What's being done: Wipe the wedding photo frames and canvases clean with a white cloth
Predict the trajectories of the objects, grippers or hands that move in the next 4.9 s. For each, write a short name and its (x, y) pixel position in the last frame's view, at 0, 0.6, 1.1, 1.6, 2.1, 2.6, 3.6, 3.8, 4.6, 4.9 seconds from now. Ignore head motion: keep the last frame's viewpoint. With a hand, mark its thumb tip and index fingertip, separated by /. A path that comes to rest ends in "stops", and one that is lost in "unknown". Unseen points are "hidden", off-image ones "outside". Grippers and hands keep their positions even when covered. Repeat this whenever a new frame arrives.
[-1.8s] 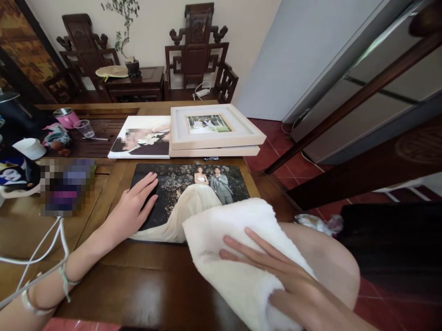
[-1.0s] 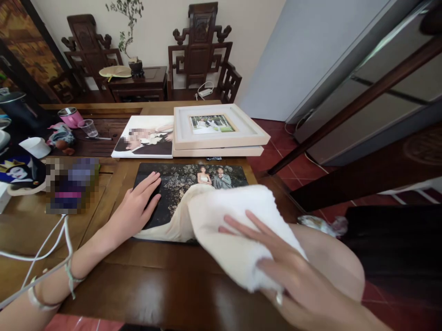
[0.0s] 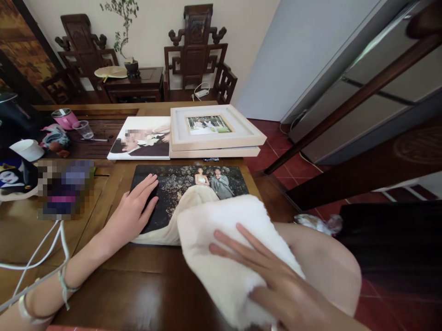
white fluffy cloth: (235, 252) (215, 171) (212, 237) (205, 190) (211, 201) (207, 227) (202, 241) (206, 221) (185, 239) (196, 183)
right hand: (249, 296)/(252, 308) (213, 191)/(204, 192) (226, 278)/(216, 284) (214, 223)/(190, 221) (220, 232)/(198, 230) (218, 268)/(201, 271) (212, 283)/(192, 283) (221, 259)/(200, 259) (204, 282)/(176, 276) (192, 198)/(179, 197)

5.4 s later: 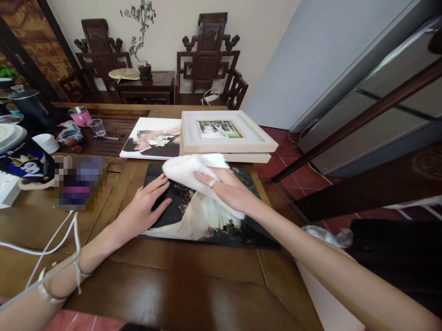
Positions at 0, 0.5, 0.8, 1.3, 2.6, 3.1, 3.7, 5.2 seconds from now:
white fluffy cloth: (200, 177) (243, 176) (243, 203) (241, 177) (247, 241) (243, 172) (250, 231) (216, 243)
right hand: (194, 173)/(187, 173) (241, 184)/(241, 190) (248, 235)/(245, 244) (242, 193)/(238, 197) (270, 280)/(264, 292) (241, 187)/(238, 192) (264, 269)/(266, 282) (223, 284)/(210, 286)

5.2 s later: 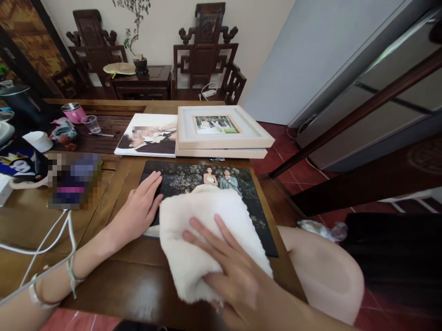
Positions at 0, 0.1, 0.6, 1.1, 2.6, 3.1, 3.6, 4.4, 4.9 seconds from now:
white fluffy cloth: (209, 239) (208, 241) (206, 179) (216, 217) (194, 174) (249, 198) (239, 181) (240, 211) (241, 187)
right hand: (216, 279)/(203, 282) (217, 284)/(203, 287) (203, 208)/(186, 203) (227, 254)/(208, 256) (185, 175)/(177, 170) (253, 230)/(258, 241) (241, 201)/(239, 205) (254, 246)/(251, 256) (242, 214)/(241, 221)

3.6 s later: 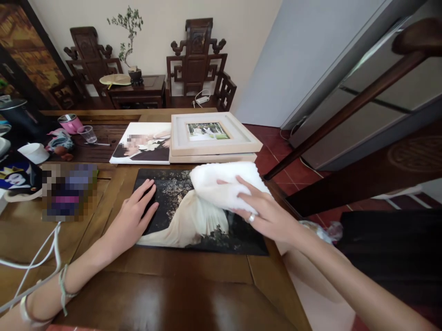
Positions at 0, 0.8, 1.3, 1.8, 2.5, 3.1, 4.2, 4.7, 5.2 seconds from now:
white fluffy cloth: (228, 187) (229, 216) (230, 192) (220, 198) (210, 247) (197, 211) (202, 256) (194, 203) (200, 221)
left hand: (157, 203)/(159, 185) (155, 201)/(156, 183) (151, 201)/(156, 184) (150, 201)/(157, 185) (150, 202)/(157, 186) (149, 202)/(156, 186) (148, 203)/(156, 186) (144, 196)/(150, 179) (151, 198)/(155, 185)
right hand: (231, 206)/(230, 210) (243, 251)/(241, 260) (232, 219)/(232, 226) (226, 223)/(222, 227) (226, 285)/(214, 294) (202, 250)/(181, 249) (210, 297)/(195, 304) (188, 235)/(170, 228) (206, 253)/(195, 258)

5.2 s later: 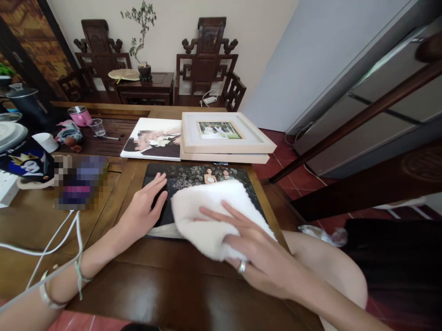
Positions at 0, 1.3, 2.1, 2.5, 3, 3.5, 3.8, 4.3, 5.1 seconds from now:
white fluffy cloth: (218, 217) (248, 238) (254, 226) (238, 201) (230, 220) (216, 184) (216, 182) (215, 212) (223, 242)
right hand: (224, 249)/(212, 254) (265, 276)/(260, 290) (266, 267)/(263, 278) (247, 231)/(243, 240) (234, 254)/(220, 259) (217, 208)/(203, 208) (215, 206)/(201, 206) (218, 247)/(202, 247) (246, 280)/(234, 294)

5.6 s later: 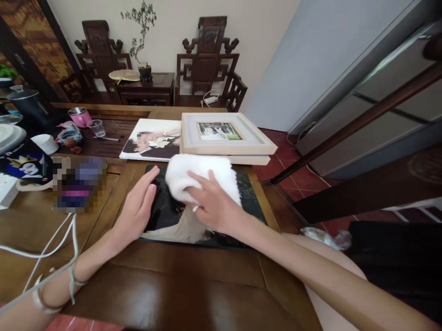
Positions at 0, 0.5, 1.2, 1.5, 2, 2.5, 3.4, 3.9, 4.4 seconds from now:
white fluffy cloth: (201, 181) (209, 230) (186, 177) (233, 183) (229, 247) (238, 177) (238, 179) (244, 255) (242, 184)
left hand: (154, 186)/(160, 171) (163, 191)/(166, 174) (165, 199)/(172, 185) stops
right hand: (192, 204)/(180, 200) (222, 267)/(205, 266) (174, 175)/(167, 177) (230, 178)/(229, 192) (248, 290)/(242, 299) (236, 196)/(233, 201) (256, 208)/(233, 208) (281, 301)/(266, 319) (258, 216)/(235, 215)

